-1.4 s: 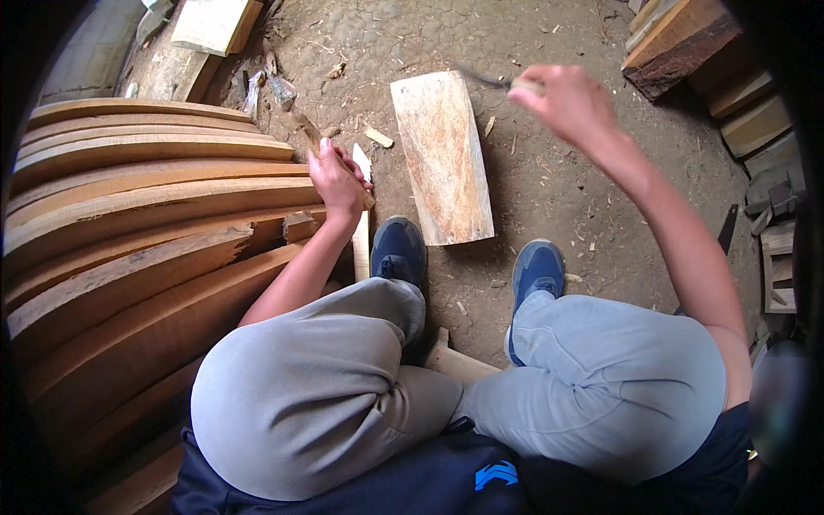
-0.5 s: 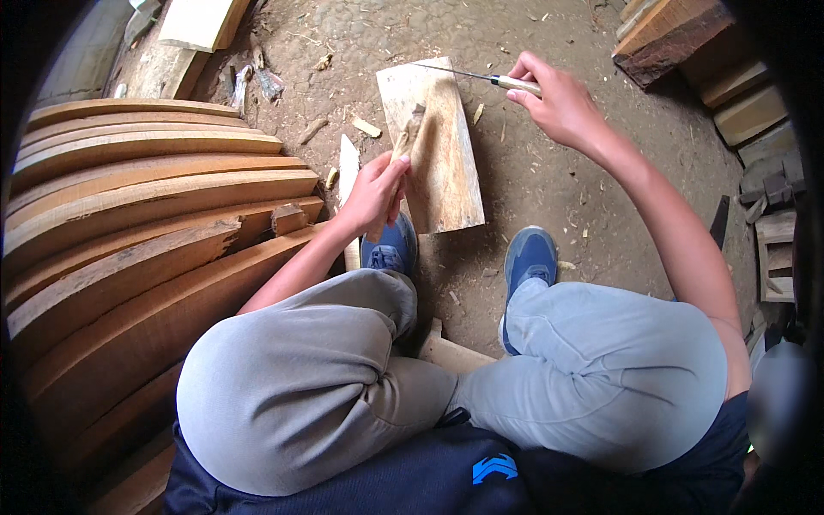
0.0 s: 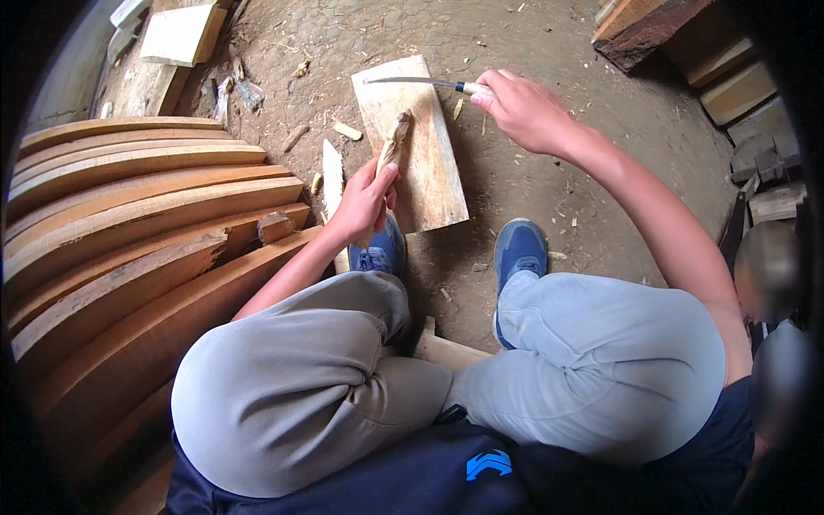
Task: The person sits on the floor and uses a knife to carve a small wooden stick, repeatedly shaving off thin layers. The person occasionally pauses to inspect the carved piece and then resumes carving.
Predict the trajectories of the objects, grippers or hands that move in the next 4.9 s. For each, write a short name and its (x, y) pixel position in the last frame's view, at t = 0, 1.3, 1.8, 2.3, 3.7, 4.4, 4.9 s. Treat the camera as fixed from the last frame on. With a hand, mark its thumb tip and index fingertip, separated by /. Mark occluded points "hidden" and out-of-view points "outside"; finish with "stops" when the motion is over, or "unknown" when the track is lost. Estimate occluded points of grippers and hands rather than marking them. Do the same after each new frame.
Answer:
knife with pale handle: (444, 84) (440, 90) (460, 102) (457, 91) (452, 69) (440, 117) (438, 116)
small carved wooden stick: (385, 167) (388, 168) (355, 164) (364, 157) (384, 154) (386, 167) (398, 171)
pale rectangular wooden block: (413, 143) (413, 143) (413, 143) (414, 145) (406, 114) stops
left hand: (393, 164)/(396, 178) (396, 165)/(395, 178) (385, 160)/(368, 158) (396, 149)/(376, 138) (384, 141)/(401, 146) (396, 152)/(396, 157) (401, 146)/(403, 162)
right hand: (480, 96)/(487, 86) (472, 124)/(479, 125) (480, 135)/(485, 132) (441, 141)/(465, 126) (470, 85)/(494, 91) (466, 122)/(492, 129) (462, 125)/(490, 129)

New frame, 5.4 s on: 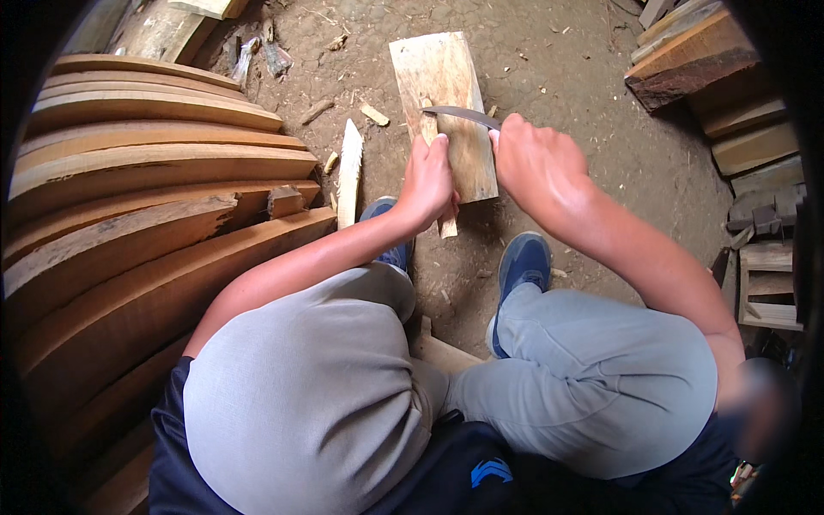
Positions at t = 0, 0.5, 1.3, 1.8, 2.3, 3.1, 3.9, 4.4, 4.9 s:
knife with pale handle: (480, 118) (471, 112) (465, 113) (457, 118) (435, 113) (446, 116) stops
small carved wooden stick: (436, 165) (431, 162) (416, 178) (415, 176) (396, 167) stops
left hand: (441, 134)/(442, 154) (436, 130)/(441, 156) (415, 134)/(425, 149) (412, 137)/(422, 153) (398, 127)/(412, 145) (401, 130)/(411, 149) stops
right hand: (502, 138)/(521, 146) (489, 138)/(507, 138) (500, 161)/(499, 148) (481, 167)/(486, 142) (459, 158)/(470, 137) (471, 164)/(474, 138) stops

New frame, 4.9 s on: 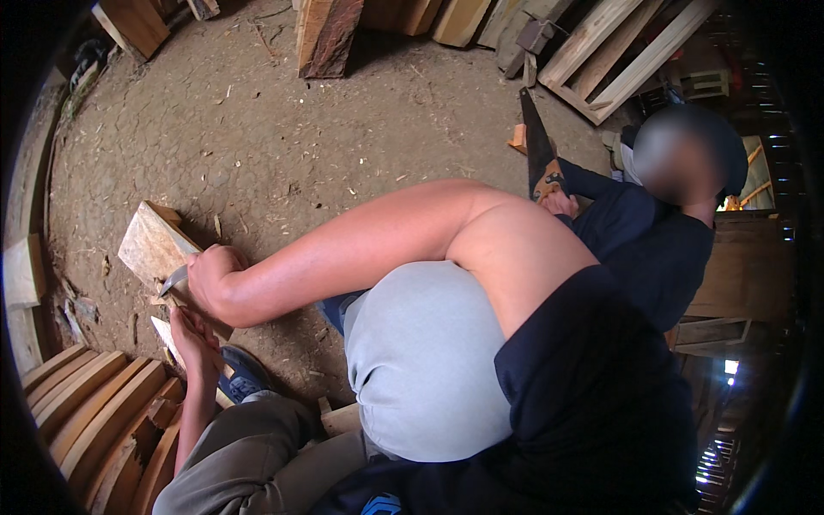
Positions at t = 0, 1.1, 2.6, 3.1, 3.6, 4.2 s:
right hand: (221, 294)/(211, 273) (223, 290)/(212, 271) (226, 292)/(212, 270) (224, 292)/(212, 272) (226, 294)/(214, 272) (199, 268)/(217, 265)

